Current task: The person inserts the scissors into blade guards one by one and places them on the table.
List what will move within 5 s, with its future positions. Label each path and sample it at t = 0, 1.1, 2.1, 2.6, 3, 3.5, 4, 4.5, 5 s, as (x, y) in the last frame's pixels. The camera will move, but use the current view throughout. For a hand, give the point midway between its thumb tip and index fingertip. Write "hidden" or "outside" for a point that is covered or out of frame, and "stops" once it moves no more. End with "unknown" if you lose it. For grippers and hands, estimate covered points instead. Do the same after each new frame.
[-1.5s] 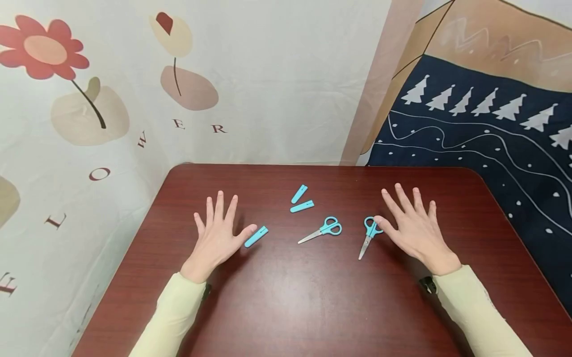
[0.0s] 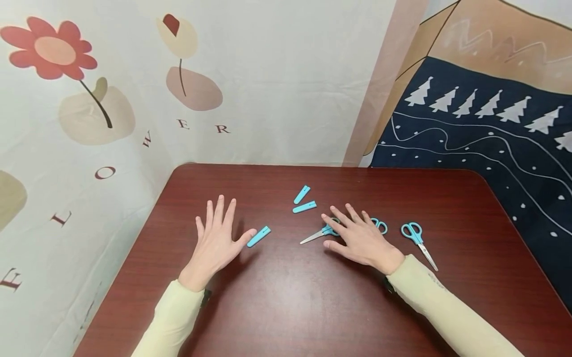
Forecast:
blue-handled scissors: (322, 232) (328, 240) (341, 233) (348, 232) (351, 232) stops
left hand: (235, 215) (235, 218) (253, 223) (258, 226) (257, 234) (255, 239) (253, 239) (253, 241) (262, 240)
right hand: (316, 231) (323, 241) (336, 236) (343, 236) stops

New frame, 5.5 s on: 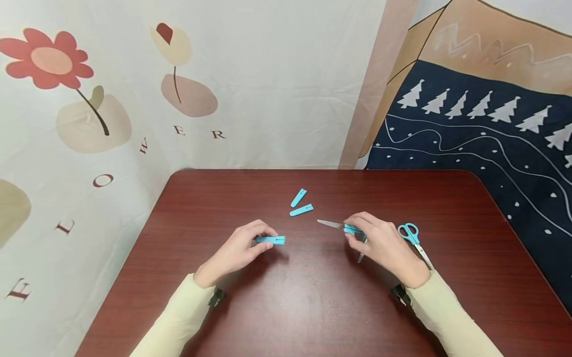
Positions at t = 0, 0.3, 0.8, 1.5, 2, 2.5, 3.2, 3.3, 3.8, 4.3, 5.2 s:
blue-handled scissors: (345, 228) (341, 229) (338, 231) (334, 236) (332, 235) (331, 237) (329, 239) (329, 239) (327, 241) stops
blue blade guard: (271, 240) (275, 238) (281, 236) (284, 236) (284, 235) (287, 236) (289, 238) (289, 238) (292, 240) (293, 241) (297, 242)
left hand: (267, 243) (271, 242) (277, 240) (280, 239) (281, 237) (283, 238) (285, 240) (285, 240) (287, 242) (289, 244) (293, 245)
right hand: (338, 231) (335, 232) (333, 236) (328, 237) (327, 239) (325, 241) (324, 242) (324, 242) (322, 243) stops

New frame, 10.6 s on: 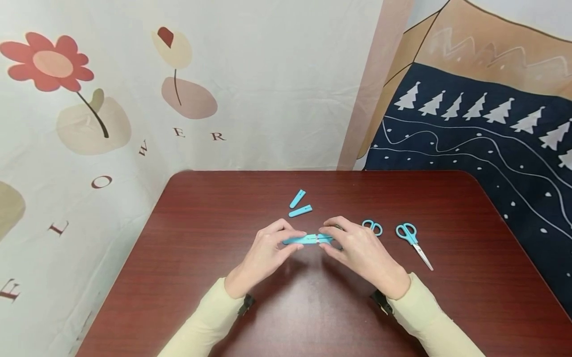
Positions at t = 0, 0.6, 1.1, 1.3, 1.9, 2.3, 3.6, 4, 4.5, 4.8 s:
blue-handled scissors: (318, 238) (318, 238) (318, 238) (318, 238) (318, 239) (319, 238) (317, 242) (317, 242) (315, 243) (305, 237)

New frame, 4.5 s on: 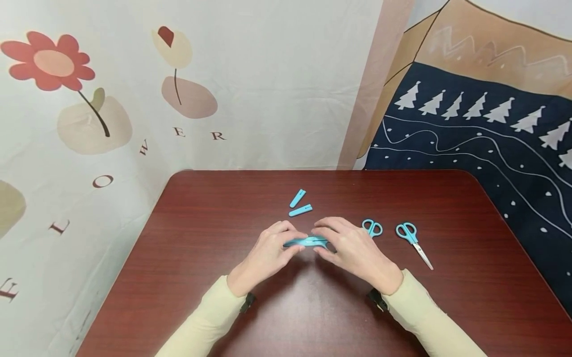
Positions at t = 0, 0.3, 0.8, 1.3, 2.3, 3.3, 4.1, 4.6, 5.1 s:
blue-handled scissors: (315, 242) (304, 235) (286, 231) (275, 232) (266, 228) (268, 229) (276, 231) stops
blue blade guard: (299, 242) (290, 237) (271, 232) (260, 232) (255, 229) stops
left hand: (297, 245) (285, 240) (268, 237) (256, 233) (248, 229) (248, 223) (245, 221) (243, 230) (247, 233)
right hand: (307, 243) (310, 234) (331, 229) (345, 231) (351, 237) (358, 236) (358, 239) (359, 241) (364, 245)

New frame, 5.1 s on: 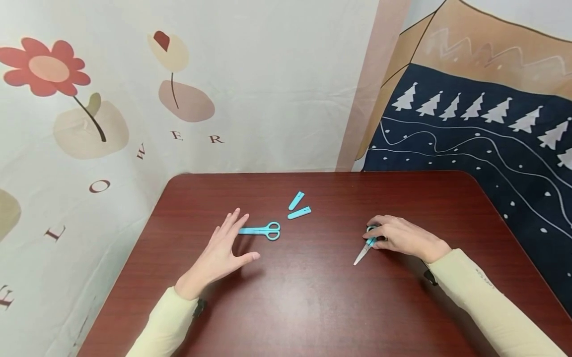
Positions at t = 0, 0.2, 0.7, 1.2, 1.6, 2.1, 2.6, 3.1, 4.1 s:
blue-handled scissors: (369, 243) (370, 243) (373, 236) (376, 233) stops
left hand: (245, 235) (248, 234) (267, 224) (284, 213) (295, 210) (298, 210) (299, 214) (299, 220) (299, 219)
right hand: (362, 246) (364, 247) (368, 240) (372, 235) stops

